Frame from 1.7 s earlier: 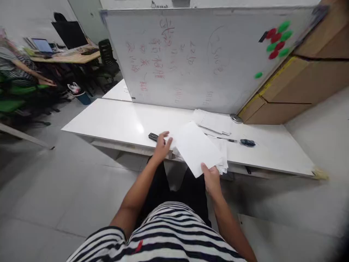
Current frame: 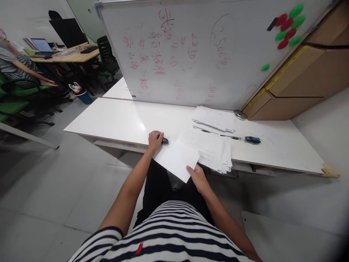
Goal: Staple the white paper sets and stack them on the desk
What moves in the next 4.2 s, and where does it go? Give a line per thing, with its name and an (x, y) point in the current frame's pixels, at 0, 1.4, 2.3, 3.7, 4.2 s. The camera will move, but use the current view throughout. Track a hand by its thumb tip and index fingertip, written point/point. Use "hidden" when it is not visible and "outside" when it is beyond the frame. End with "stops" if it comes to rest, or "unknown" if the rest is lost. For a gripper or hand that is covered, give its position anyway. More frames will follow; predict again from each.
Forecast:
blank white paper set: (177, 159) (201, 148) stops
left hand: (162, 133)/(163, 137) (158, 133)/(161, 137) (187, 138)/(183, 132) (186, 144)/(181, 136) (187, 143)/(184, 137)
right hand: (187, 165)/(185, 161) (220, 153)/(222, 150) (224, 154)/(232, 152) (218, 161)/(226, 159) (220, 156)/(228, 155)

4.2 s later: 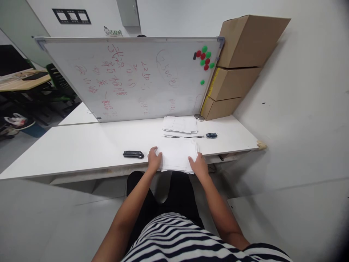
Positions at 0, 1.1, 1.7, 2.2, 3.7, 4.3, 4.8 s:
blank white paper set: (181, 124) (181, 124) (180, 124) (179, 124) (170, 139) (163, 143) (168, 142)
left hand: (160, 153)/(156, 149) (178, 163)/(183, 156) (178, 163)/(183, 155) (178, 162)/(183, 155) (157, 144)/(157, 141) (152, 146)/(151, 143) (160, 147)/(159, 143)
right hand: (190, 157)/(197, 154) (179, 133)/(179, 130) unknown

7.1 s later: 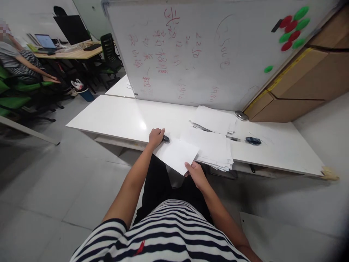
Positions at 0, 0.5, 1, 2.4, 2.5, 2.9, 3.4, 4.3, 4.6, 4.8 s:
blank white paper set: (176, 155) (213, 154) (203, 155) (203, 146) stops
right hand: (184, 162)/(183, 166) (229, 164)/(226, 162) (223, 161)/(218, 159) (209, 130)/(212, 122) (208, 131)/(211, 121) (204, 129)/(204, 122) (211, 126)/(210, 122) (230, 129)/(230, 124) (218, 124)/(218, 121) (221, 126)/(218, 122)

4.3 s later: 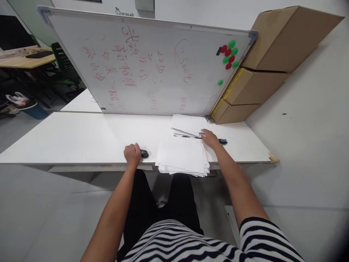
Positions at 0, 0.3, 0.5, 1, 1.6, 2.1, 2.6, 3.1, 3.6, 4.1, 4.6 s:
white paper set with printed border: hidden hidden hidden (187, 125) (172, 154) (178, 164) (179, 158) (180, 157) (196, 155) (253, 190) (212, 158)
loose blank white sheets: hidden hidden hidden (184, 119) (158, 145) (162, 153) (160, 150) (160, 146) (157, 145) (184, 117) (186, 125)
left hand: (136, 145)/(138, 151) (136, 144)/(139, 151) (136, 144)/(139, 151) (136, 145)/(139, 151) (142, 154)/(144, 144) (148, 158)/(144, 165) (148, 154)/(149, 158) (148, 150)/(149, 150) (146, 146)/(144, 146) (185, 115)/(179, 116) (202, 157)/(202, 153)
right hand: (203, 135)/(202, 131) (192, 132)/(192, 128) (195, 133)/(191, 130) (196, 122)/(196, 122) (198, 168)/(193, 165) (199, 161)/(197, 166) (197, 156)/(192, 158) (192, 154)/(200, 163) (209, 151)/(211, 161) (282, 205)/(275, 203) (232, 165)/(229, 160)

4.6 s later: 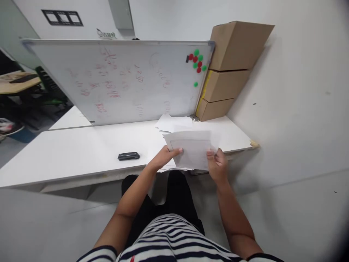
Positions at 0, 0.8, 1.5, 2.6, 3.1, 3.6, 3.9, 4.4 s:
white paper set with printed border: (191, 149) (170, 144) (162, 164) (150, 173) (148, 172) (147, 174) (150, 168) (164, 165)
left hand: (181, 149)/(183, 146) (160, 152)/(161, 149) (127, 151)/(129, 154) (123, 151)/(129, 157) (135, 143)/(134, 143) (125, 138)/(125, 139) (125, 150)/(128, 154) (123, 151)/(126, 157)
right hand: (207, 151)/(205, 149) (176, 158)/(179, 149) (174, 167)/(172, 164) (160, 172)/(159, 168) (158, 172)/(156, 168) (158, 170)/(155, 166) (161, 164)/(159, 165) (175, 159)/(176, 164)

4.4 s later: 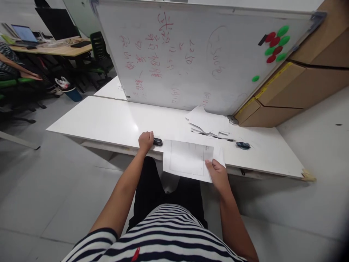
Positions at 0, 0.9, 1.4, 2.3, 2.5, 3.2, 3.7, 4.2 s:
white paper set with printed border: (188, 160) (203, 152) stops
white paper set with printed text: hidden hidden (207, 119) (195, 155) (197, 154) (204, 148) (200, 148) (194, 150)
left hand: (152, 132)/(152, 139) (151, 132)/(152, 138) (151, 132)/(151, 139) (186, 158)/(181, 168) (181, 156)/(182, 158) (187, 138)/(188, 136) (189, 150)/(188, 142) (170, 142)/(172, 138)
right hand: (207, 161)/(205, 165) (213, 136)/(217, 128) (213, 129)/(210, 130) (212, 157)/(208, 155) (214, 156)/(209, 151) (227, 156)/(230, 146) (211, 156)/(209, 153) (206, 162)/(204, 166)

